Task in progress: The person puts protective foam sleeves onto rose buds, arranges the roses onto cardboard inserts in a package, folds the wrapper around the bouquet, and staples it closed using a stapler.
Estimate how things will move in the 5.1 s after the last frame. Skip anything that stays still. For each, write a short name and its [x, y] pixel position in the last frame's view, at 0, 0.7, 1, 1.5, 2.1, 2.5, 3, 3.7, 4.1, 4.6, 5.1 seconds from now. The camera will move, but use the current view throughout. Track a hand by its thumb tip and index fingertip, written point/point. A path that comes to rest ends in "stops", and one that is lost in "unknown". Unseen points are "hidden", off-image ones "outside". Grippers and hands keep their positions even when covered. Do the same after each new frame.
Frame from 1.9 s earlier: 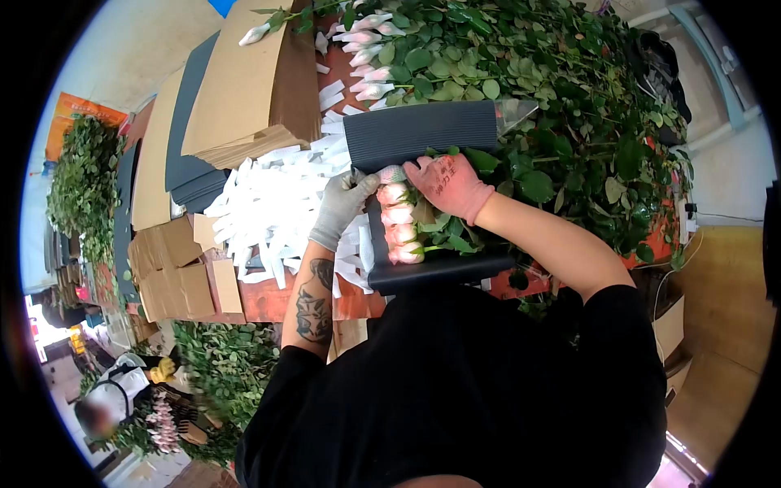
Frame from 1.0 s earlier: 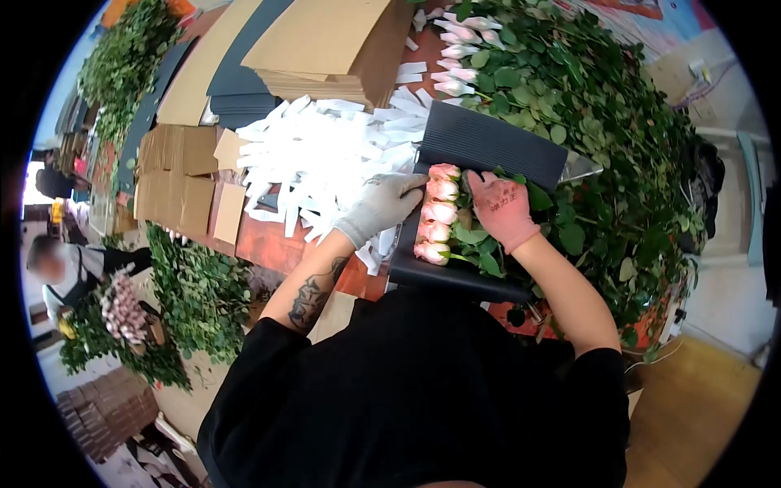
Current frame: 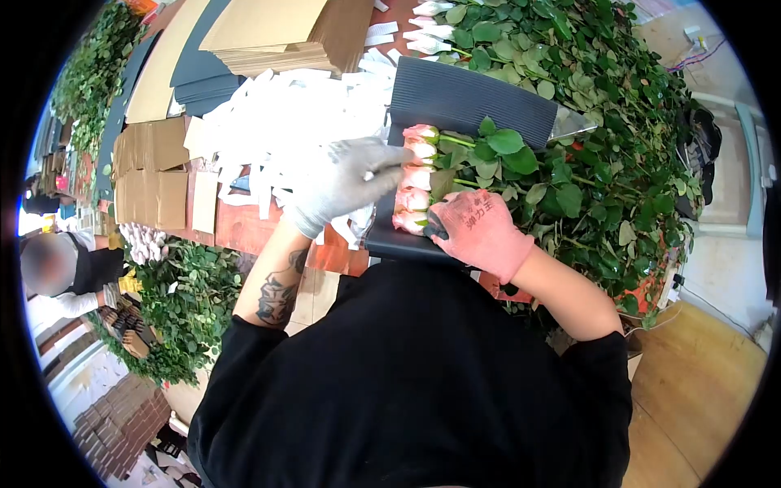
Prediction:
black corrugated wrapper: [461, 159] [448, 263] [438, 263] [436, 187] [420, 193] [470, 174] [437, 183] [431, 183] [423, 182] [423, 175] [426, 173]
black stapler: [240, 183] [240, 183] [240, 183] [240, 183] [240, 183] [240, 183] [240, 183] [240, 183] [240, 183] [240, 183] [260, 183]
left hand: [395, 177]/[404, 153] [370, 271]/[363, 287] [335, 240]/[346, 252] [402, 158]/[386, 170] [359, 144]/[361, 149] [278, 154]/[287, 147] [392, 147]/[382, 151] [399, 143]/[393, 135] [405, 130]/[387, 131] [350, 148]/[355, 136] [259, 187]/[268, 162]
right hand: [436, 235]/[446, 219] [476, 325]/[478, 283] [497, 296]/[495, 266] [469, 199]/[464, 170] [447, 225]/[447, 174] [470, 233]/[471, 175] [449, 229]/[457, 176] [436, 152]/[422, 120] [434, 155]/[424, 124] [428, 213]/[438, 162] [422, 214]/[436, 161]

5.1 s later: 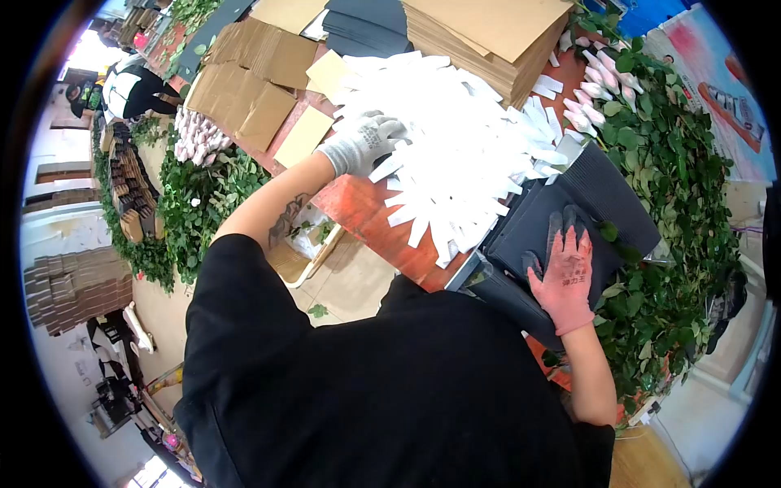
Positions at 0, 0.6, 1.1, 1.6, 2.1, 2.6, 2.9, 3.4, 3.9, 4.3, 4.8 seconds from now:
black corrugated wrapper: [549, 238] [552, 242] [554, 245] [564, 246] [563, 245] [564, 244] [554, 247] [551, 239] [572, 252] [572, 252] [581, 254]
black stapler: [381, 156] [339, 162] [367, 193] [436, 126] [543, 133] [515, 123] [351, 234] [378, 187] stops
small brown cardboard insert: [304, 137] [304, 137] [304, 137] [304, 137] [304, 137] [304, 137] [304, 137] [302, 124] [351, 121] [569, 262] [554, 249]
left hand: [381, 160]/[403, 141] [349, 181]/[324, 160] [366, 197]/[392, 184] [423, 121]/[425, 80] [546, 156]/[549, 103] [522, 121]/[515, 79] [389, 267]/[413, 251] [304, 137]/[290, 123] [314, 125]/[324, 118] [516, 269]/[546, 224] [518, 297]/[513, 229]
right hand: [530, 270]/[561, 233] [529, 265]/[560, 229] [525, 263]/[556, 228] [526, 266]/[556, 228] [521, 264]/[550, 229] [527, 265]/[556, 227] [529, 266]/[558, 227] [534, 265]/[560, 227] [563, 283]/[590, 247] [596, 275]/[590, 274] [575, 257]/[579, 263]

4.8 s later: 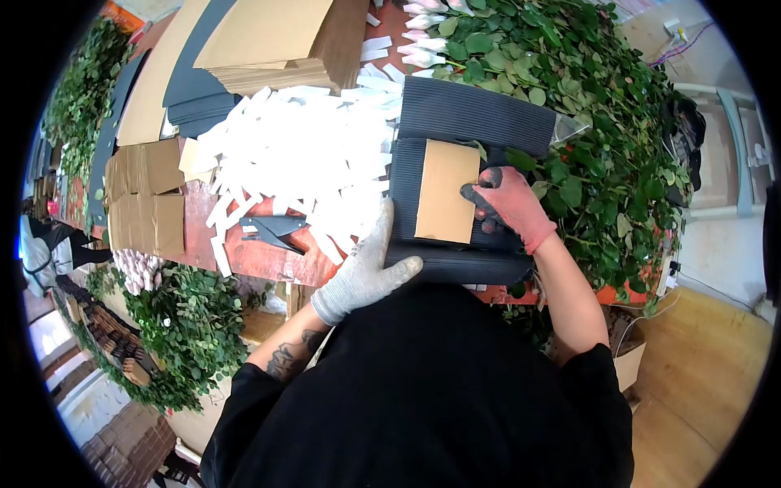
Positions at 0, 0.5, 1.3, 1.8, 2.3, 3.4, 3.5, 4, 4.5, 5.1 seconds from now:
small brown cardboard insert: [448, 192] [443, 198] [445, 197] [442, 199] hidden [444, 198] [444, 198] [449, 197] [453, 201] [472, 209]
left hand: [419, 261]/[384, 201] [428, 273]/[440, 227] stops
right hand: [468, 187]/[478, 191] [461, 201]/[479, 190] [510, 25]/[508, 14] outside unknown

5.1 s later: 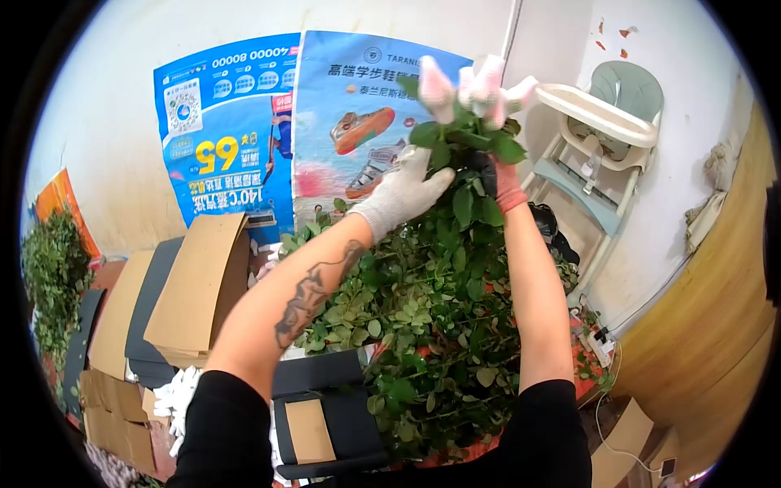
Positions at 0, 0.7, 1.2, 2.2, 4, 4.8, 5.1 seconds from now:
bunch of sleeved pink roses: [470, 146] [487, 150] [510, 170] [531, 170] [360, 201] [361, 219] [376, 220]
left hand: [438, 171]/[430, 148] [472, 193]/[471, 159] [496, 165]/[498, 151] [352, 122]/[344, 119] [344, 204]/[353, 194] [345, 222]/[346, 218] [366, 217]/[367, 211]
right hand: [471, 145]/[474, 127] [465, 169]/[480, 152] [501, 183]/[499, 167] [526, 182]/[525, 170] [362, 205]/[366, 174] [369, 232]/[367, 211] [384, 234]/[396, 204]

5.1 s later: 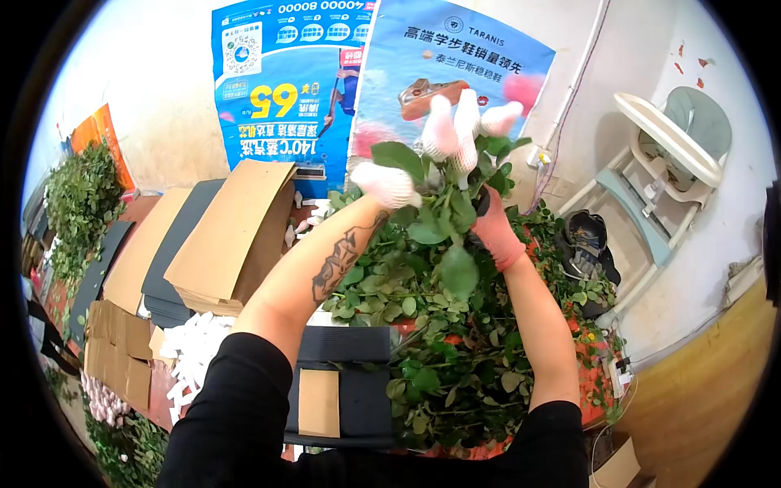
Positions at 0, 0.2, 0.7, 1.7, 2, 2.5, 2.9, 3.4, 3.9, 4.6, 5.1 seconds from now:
bunch of sleeved pink roses: [442, 195] [445, 207] [462, 206] [751, 195] [750, 155] [595, 63] [405, 117] [595, 98] [358, 395] [356, 408] [354, 413]
single rose in foam sleeve: hidden hidden hidden hidden hidden hidden hidden hidden hidden [370, 385] [484, 367]
left hand: [432, 190]/[433, 184] [440, 195]/[441, 189] [446, 167]/[448, 158] [251, 268]/[260, 256] [218, 281]/[230, 266] [196, 326]/[205, 319] [197, 373]/[202, 365] [245, 410]/[252, 395] [252, 399]/[254, 379] [299, 400]/[298, 375] [307, 409]/[309, 384]
right hand: [449, 212]/[466, 182] [447, 220]/[465, 186] [463, 222]/[477, 191] unknown

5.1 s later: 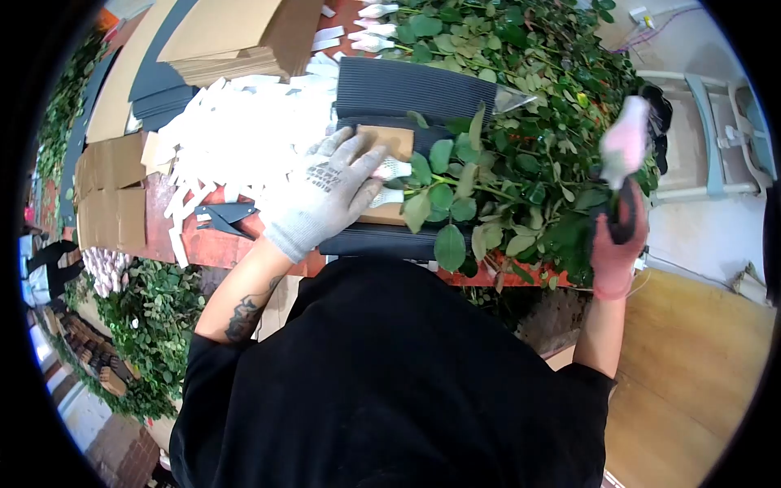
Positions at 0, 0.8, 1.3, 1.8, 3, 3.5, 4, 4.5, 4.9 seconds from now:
bunch of sleeved pink roses: [445, 193] [435, 221] [420, 220] [430, 217] [436, 216] [442, 218] [445, 216] [440, 212] [445, 192]
single rose in foam sleeve: [616, 177] [684, 111] [410, 175] [413, 162] [432, 169] [432, 171] [434, 171] [430, 176] [430, 176]
left hand: [373, 185]/[381, 145] [359, 232]/[375, 209] [361, 229]/[370, 218] [354, 223]/[365, 221] [366, 214]/[375, 165] [377, 214]/[379, 168] [377, 218]/[378, 177] [376, 216]/[378, 169] [381, 208]/[384, 152]
right hand: [603, 215]/[625, 183] [695, 162]/[696, 112] [439, 184]/[424, 173] [445, 182]/[424, 164] [512, 197]/[511, 161] [515, 203]/[514, 169] [506, 198]/[500, 170] [504, 223]/[503, 181] outside

